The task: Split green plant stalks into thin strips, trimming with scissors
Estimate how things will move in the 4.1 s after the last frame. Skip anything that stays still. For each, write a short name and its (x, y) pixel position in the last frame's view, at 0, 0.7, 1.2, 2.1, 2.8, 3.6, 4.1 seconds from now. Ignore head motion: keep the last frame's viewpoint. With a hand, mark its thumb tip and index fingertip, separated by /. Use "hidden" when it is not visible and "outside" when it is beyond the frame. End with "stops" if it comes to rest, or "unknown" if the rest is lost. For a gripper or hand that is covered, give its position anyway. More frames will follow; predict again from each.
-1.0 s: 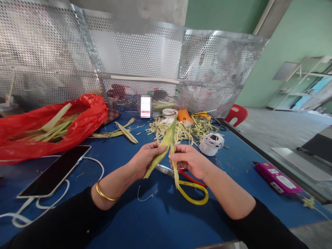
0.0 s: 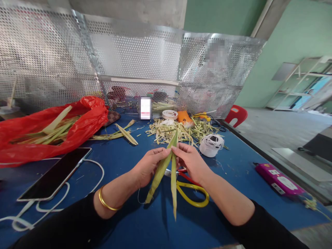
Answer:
wide green husk leaf: (165, 163) (162, 165) (153, 165) (155, 169) (170, 157) (171, 160) (170, 160)
narrow green husk strip: (174, 180) (177, 186) (190, 181) (186, 148) hidden hidden hidden
left hand: (172, 150)/(170, 158) (172, 149)/(168, 158) (161, 144)/(160, 149) (161, 144)/(161, 150) (170, 147)/(171, 154) (174, 152)/(171, 159) (171, 151)/(174, 154)
right hand: (171, 148)/(174, 155) (174, 146)/(173, 154) (186, 139)/(186, 149) (189, 136)/(187, 136) (169, 153)/(172, 156) (170, 156)/(173, 159) (172, 152)/(171, 154)

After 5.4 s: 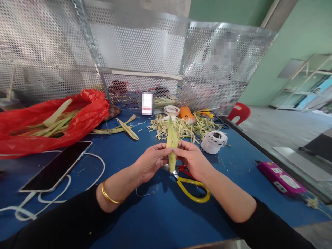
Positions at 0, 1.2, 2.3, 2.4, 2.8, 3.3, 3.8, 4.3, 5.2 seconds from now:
wide green husk leaf: (172, 145) (173, 144) (173, 147) (171, 150) (176, 157) (174, 163) (170, 164) (173, 165) (157, 152)
left hand: (174, 147)/(173, 149) (175, 152)/(175, 150) (172, 144)/(172, 149) (172, 142)/(168, 149) (173, 148)/(169, 153) (176, 148)/(173, 156) (175, 151)/(171, 156) (178, 151)/(174, 159) (167, 144)/(162, 153)
right hand: (172, 150)/(174, 149) (174, 148)/(173, 145) (172, 148)/(176, 155) (170, 151)/(173, 158) (175, 146)/(179, 152) (172, 148)/(173, 153) (178, 143)/(178, 151) (178, 143)/(181, 150) (183, 139)/(183, 141)

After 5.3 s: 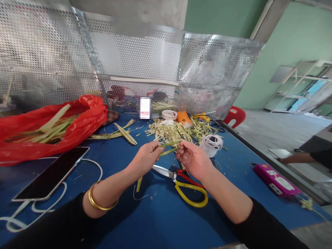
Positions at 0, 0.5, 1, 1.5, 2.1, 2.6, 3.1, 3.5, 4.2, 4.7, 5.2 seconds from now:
wide green husk leaf: (154, 155) (151, 153) (163, 155) (158, 150) (152, 147) (156, 148) (155, 148) (151, 146) (163, 151) (154, 147) (150, 154)
left hand: (164, 148)/(159, 156) (159, 146)/(152, 152) (164, 153)/(160, 158) (162, 149)/(155, 154) (161, 144)/(153, 150) (168, 148)/(160, 155) (165, 147)/(156, 155) (162, 145)/(154, 151) (171, 151)/(167, 159) (163, 143)/(161, 151) (154, 136)/(157, 140)
right hand: (182, 142)/(183, 143) (188, 135)/(189, 137) (173, 147)/(172, 147) (190, 135)/(188, 132) (179, 143)/(176, 146) (187, 141)/(181, 142) (187, 138)/(181, 138) (180, 144)/(178, 148) (189, 141)/(186, 142) (193, 119)/(188, 120) (179, 120)/(177, 119)

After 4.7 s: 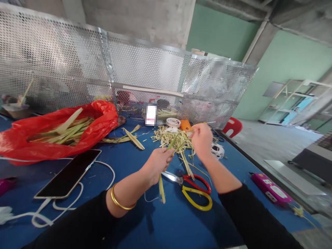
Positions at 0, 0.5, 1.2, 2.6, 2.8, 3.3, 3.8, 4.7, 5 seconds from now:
wide green husk leaf: (167, 152) (162, 158) (166, 154) (171, 144) (174, 144) (168, 144) (166, 144) (162, 145) (162, 146)
left hand: (175, 149)/(173, 157) (166, 142)/(170, 146) (166, 145)/(170, 145) (175, 149)/(174, 155) (172, 149)/(173, 149) (175, 149)/(172, 153) (170, 148)/(170, 149) (173, 146)/(170, 149) (173, 147)/(169, 150)
right hand: (200, 129)/(196, 130) (186, 129)/(184, 128) (168, 162)/(165, 165) (173, 155)/(174, 162) (176, 153)/(176, 162) (176, 154)/(176, 161) (178, 150)/(175, 158) (174, 154)/(172, 158) (173, 156)/(175, 162)

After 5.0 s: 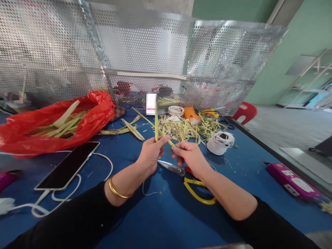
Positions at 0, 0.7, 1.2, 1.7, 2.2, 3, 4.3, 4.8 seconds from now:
wide green husk leaf: (158, 136) (162, 134) (168, 136) (162, 139) (159, 146) (164, 142) (162, 141) (141, 129)
narrow green husk strip: hidden hidden hidden (188, 147) (191, 156) (179, 148) (180, 154) (164, 138)
left hand: (171, 137)/(167, 140) (168, 138)/(169, 136) (171, 138)/(173, 136) (166, 133)/(168, 134) (164, 138)/(166, 140) (175, 138)/(170, 145) (174, 136)/(171, 142) (155, 123)/(154, 126)
right hand: (171, 147)/(173, 153) (171, 148)/(171, 154) (165, 150)/(165, 156) (161, 160)/(164, 166) (186, 146)/(194, 152) (171, 147)/(182, 153) (176, 143)/(174, 150) (174, 152)/(178, 158)

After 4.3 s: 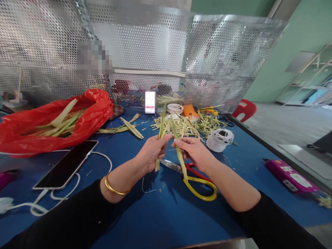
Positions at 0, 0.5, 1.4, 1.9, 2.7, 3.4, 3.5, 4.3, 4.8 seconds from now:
wide green husk leaf: (160, 139) (139, 127) (149, 132) (150, 133) (156, 140) (156, 140) (156, 140) (188, 135) (184, 137)
narrow green husk strip: (179, 151) (162, 136) (169, 144) (170, 143) (163, 152) hidden hidden hidden hidden
left hand: (173, 134)/(170, 140) (154, 120)/(153, 124) (163, 130)/(163, 133) (162, 129)/(163, 132) (162, 125)/(162, 139) (159, 125)/(162, 137) (159, 124)/(161, 138) (181, 139)/(178, 158) (180, 142)/(178, 153)
right hand: (174, 141)/(173, 148) (173, 149)/(177, 155) (184, 133)/(185, 141) (192, 129)/(189, 128) (165, 154)/(168, 156) (163, 157)/(167, 158) (162, 157)/(167, 158) (181, 133)/(182, 138) (177, 136)/(179, 141)

